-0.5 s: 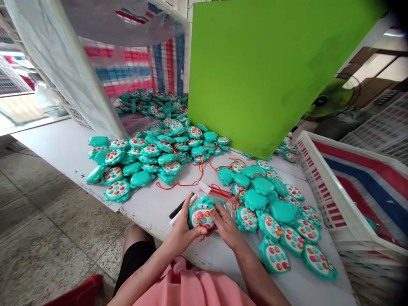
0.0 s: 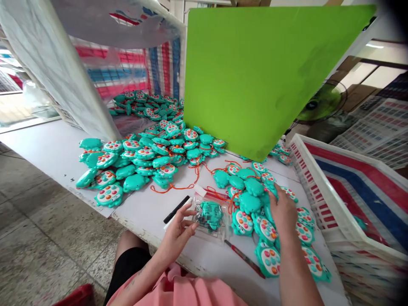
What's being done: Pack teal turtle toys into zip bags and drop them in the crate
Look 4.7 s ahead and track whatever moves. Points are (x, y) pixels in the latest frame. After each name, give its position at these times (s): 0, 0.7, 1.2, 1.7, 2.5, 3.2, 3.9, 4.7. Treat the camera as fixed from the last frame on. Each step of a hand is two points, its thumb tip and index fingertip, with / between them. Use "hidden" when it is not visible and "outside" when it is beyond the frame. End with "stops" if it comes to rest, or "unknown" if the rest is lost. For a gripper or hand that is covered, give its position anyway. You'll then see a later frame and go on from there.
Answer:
teal turtle toy: (270, 204) (268, 193) stops
teal turtle toy: (247, 173) (247, 175) (191, 227) (190, 237) (184, 245) (184, 250) stops
red craft knife: (244, 258) (244, 258) (237, 242) (239, 253) (215, 241) (221, 243) stops
left hand: (195, 223)/(191, 205) (195, 227)/(197, 219) (198, 235)/(193, 208) (196, 243)/(197, 225) (187, 222)/(194, 225) (187, 218)/(190, 229) stops
right hand: (269, 191)/(275, 184) (235, 180)/(236, 174) (228, 239)/(224, 234) (235, 252)/(229, 243) (205, 242)/(199, 242) (202, 244)/(201, 247) (201, 243)/(204, 248) (199, 242)/(202, 248)

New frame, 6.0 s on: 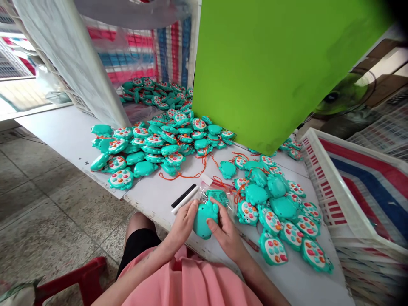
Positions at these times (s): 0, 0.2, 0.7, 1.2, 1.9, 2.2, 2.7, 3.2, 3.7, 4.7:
teal turtle toy: (206, 218) (205, 213) (199, 211) (258, 178) stops
teal turtle toy: (227, 134) (227, 134) (227, 134) (227, 134) (224, 133) (222, 135) (188, 183) (200, 203) (199, 202) (205, 212)
red craft knife: (249, 241) (249, 241) (249, 241) (249, 241) hidden hidden hidden hidden hidden (234, 213)
left hand: (200, 201)/(206, 210) (197, 199)/(205, 202) (197, 201)/(199, 202) (174, 193)/(177, 189) (167, 195)/(171, 195) (166, 195)/(171, 195) (187, 184)/(186, 174) (199, 200)/(198, 187) (202, 207)/(194, 184) (208, 215)/(201, 196)
right hand: (210, 220)/(211, 199) (210, 212)/(209, 193) (205, 215)/(203, 194) (234, 177)/(227, 169) (226, 141)/(226, 131) (224, 143)/(223, 137) (201, 196)/(196, 183) (206, 198)/(203, 189) (210, 200)/(204, 188) (229, 210)/(222, 208)

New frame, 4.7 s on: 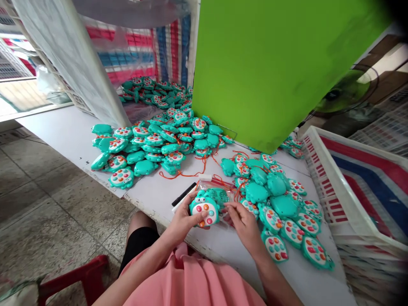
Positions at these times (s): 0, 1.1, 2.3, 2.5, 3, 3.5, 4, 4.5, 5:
teal turtle toy: (205, 209) (200, 217) (203, 220) (203, 220) (203, 221) (205, 217) (199, 234) (195, 244) (195, 242)
red craft knife: (235, 210) (223, 218) (222, 219) (222, 218) (225, 220) (232, 224) (235, 228) (240, 242) (231, 245)
left hand: (208, 212)/(202, 194) (203, 215)/(200, 203) (206, 218)/(204, 206) (206, 218)/(203, 207) (205, 218)/(203, 207) (205, 214)/(203, 202) (201, 227)/(199, 218) (198, 242)/(197, 229) (198, 242)/(200, 229)
right hand: (229, 208)/(223, 206) (222, 218)/(218, 218) (218, 219)/(216, 223) (218, 218)/(217, 222) (224, 220)/(222, 223) (220, 217)/(216, 211) (228, 223)/(225, 222) (232, 239)/(225, 233) (214, 242)/(208, 243)

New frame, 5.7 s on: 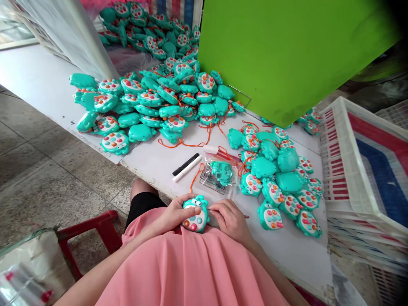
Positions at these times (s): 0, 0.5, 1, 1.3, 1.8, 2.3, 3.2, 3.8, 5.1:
teal turtle toy: (195, 215) (195, 215) (194, 215) (195, 216) (195, 215) (195, 215) (195, 211) (215, 183) hidden
red craft knife: (228, 213) (229, 215) (228, 215) (229, 215) (229, 213) (230, 218) (231, 203) (248, 203) (248, 203)
left hand: (199, 209)/(200, 198) (199, 210)/(200, 198) (199, 209)/(200, 199) (199, 210)/(200, 199) (199, 210)/(200, 199) (199, 211)/(200, 199) (197, 204)/(199, 194) (221, 195)/(214, 172) (174, 165)/(172, 154)
right hand: (214, 210)/(209, 211) (213, 212)/(208, 214) (213, 213)/(208, 216) (212, 214)/(208, 216) (212, 213)/(208, 214) (213, 212)/(208, 215) (227, 201)/(223, 190) (233, 177)/(219, 169) (252, 129)/(255, 122)

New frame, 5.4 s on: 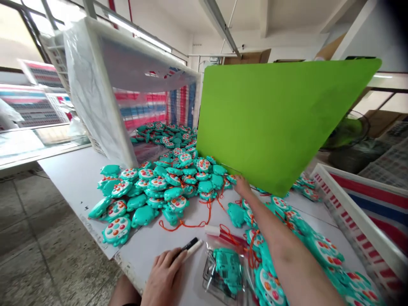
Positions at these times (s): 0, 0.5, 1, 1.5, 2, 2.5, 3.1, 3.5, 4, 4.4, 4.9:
teal turtle toy: (232, 178) (237, 182) (213, 230) (204, 264) (208, 264) (285, 231) hidden hidden hidden hidden hidden
teal turtle toy: hidden hidden hidden hidden hidden (205, 198) (206, 188) (202, 252) (203, 276) (206, 286) (208, 283)
black marker pen: (186, 248) (185, 255) hidden hidden hidden (185, 270) stops
white marker pen: (191, 252) (190, 255) (185, 296) stops
left hand: (178, 267)/(188, 252) (184, 273)/(191, 264) (207, 268)/(201, 236) (196, 257)/(198, 238) (214, 283)/(194, 232) (174, 249)/(171, 237) (175, 250)/(174, 241) (200, 264)/(196, 236) (198, 273)/(196, 248) (198, 278)/(198, 253) (199, 274)/(197, 249)
right hand: (237, 185)/(234, 175) (238, 183)/(238, 180) (222, 232)/(219, 220) (214, 257)/(208, 241) (219, 255)/(212, 248) (246, 212)/(247, 201) (209, 192)/(207, 184) (209, 252)/(199, 237) (223, 260)/(217, 247) (226, 267)/(226, 261) (233, 249)/(229, 243)

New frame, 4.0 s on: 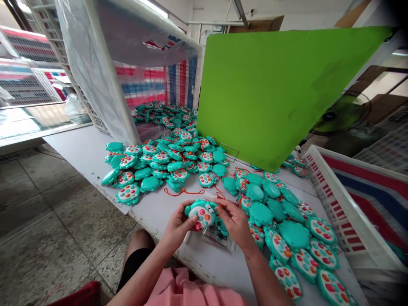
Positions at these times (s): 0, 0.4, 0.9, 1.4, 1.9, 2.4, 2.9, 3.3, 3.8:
teal turtle toy: (202, 214) (205, 219) (206, 216) (204, 219) (207, 214) (274, 199) (273, 206) stops
teal turtle toy: (207, 179) (207, 179) (207, 179) (207, 179) (207, 179) (207, 179) (202, 177) (196, 210) (202, 215)
left hand: (198, 216)/(196, 203) (198, 218)/(197, 206) (199, 216)/(197, 203) (211, 234)/(199, 200) (199, 213)/(198, 200) (176, 204)/(174, 199) (176, 206)/(176, 201) (187, 203)/(191, 195) (206, 228)/(195, 198)
right hand: (218, 208)/(213, 201) (220, 211)/(220, 209) (226, 200)/(223, 198) (214, 212)/(210, 202) (213, 215)/(218, 195) (265, 196)/(282, 186) (199, 185)/(202, 172) (195, 226)/(191, 198) (206, 210)/(202, 202)

